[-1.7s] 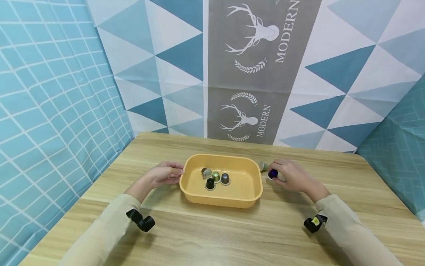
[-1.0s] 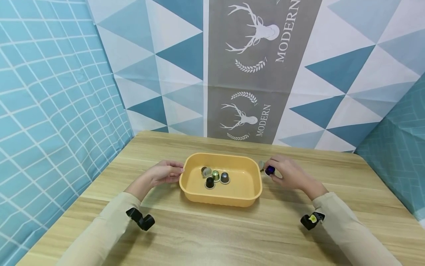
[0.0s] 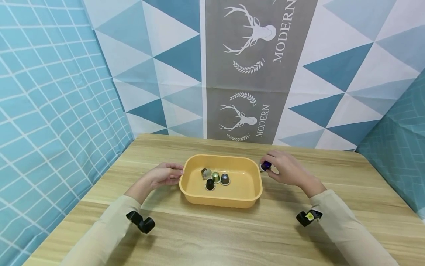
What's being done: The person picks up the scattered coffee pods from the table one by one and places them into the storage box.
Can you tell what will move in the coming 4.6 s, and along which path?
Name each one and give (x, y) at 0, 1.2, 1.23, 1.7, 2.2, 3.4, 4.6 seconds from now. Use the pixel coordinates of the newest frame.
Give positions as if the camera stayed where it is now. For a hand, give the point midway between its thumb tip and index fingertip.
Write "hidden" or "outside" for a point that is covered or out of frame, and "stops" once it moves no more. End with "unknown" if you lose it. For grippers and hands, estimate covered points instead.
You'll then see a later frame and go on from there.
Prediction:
dark purple coffee pod: (266, 166) (247, 159) (247, 159) (241, 158) (233, 157) (219, 167) (221, 174)
right hand: (261, 168) (243, 161) (242, 161) (236, 160) (228, 159) (215, 169) (214, 173)

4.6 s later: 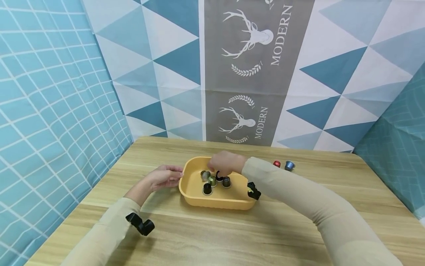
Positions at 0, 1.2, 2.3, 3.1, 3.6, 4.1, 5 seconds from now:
right hand: (213, 175) (221, 168) (248, 165) (257, 169) (256, 172) stops

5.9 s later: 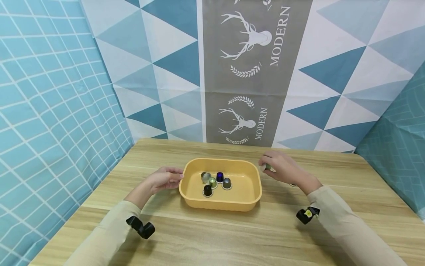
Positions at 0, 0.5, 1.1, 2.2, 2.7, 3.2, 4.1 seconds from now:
olive green coffee pod: (266, 167) (259, 165) (247, 162) (232, 164) (231, 167) (227, 174) (220, 182)
right hand: (259, 170) (252, 168) (239, 165) (226, 168) (224, 171) (221, 179) (216, 188)

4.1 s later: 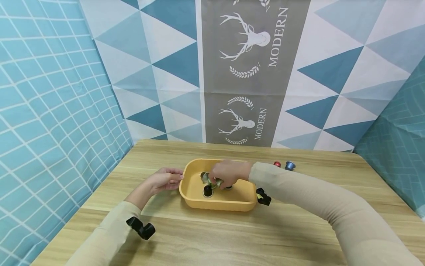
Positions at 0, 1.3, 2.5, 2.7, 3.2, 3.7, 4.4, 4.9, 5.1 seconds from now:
right hand: (216, 188) (216, 184) (228, 177) (236, 176) (257, 172) (274, 175) (299, 182) (307, 187) (307, 188)

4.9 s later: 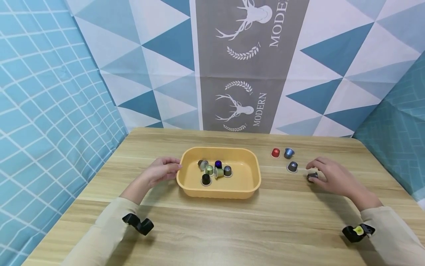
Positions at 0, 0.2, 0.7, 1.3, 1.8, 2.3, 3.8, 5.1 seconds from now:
slate gray coffee pod: (313, 177) (313, 177) (312, 177) (312, 176) (310, 176) (303, 172) (285, 168) (264, 159)
right hand: (307, 176) (307, 177) (307, 179) (307, 180) (305, 178) (298, 175) (279, 171) (258, 162)

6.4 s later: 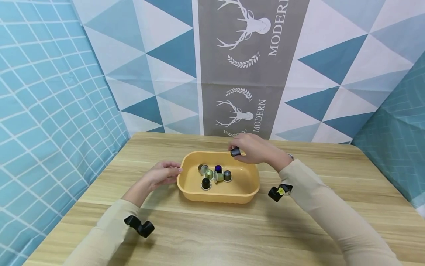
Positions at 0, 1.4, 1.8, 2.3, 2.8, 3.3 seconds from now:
slate gray coffee pod: (235, 151) (209, 163) (209, 165) stops
right hand: (228, 155) (204, 167) (205, 169) (205, 169) (206, 167) (220, 162)

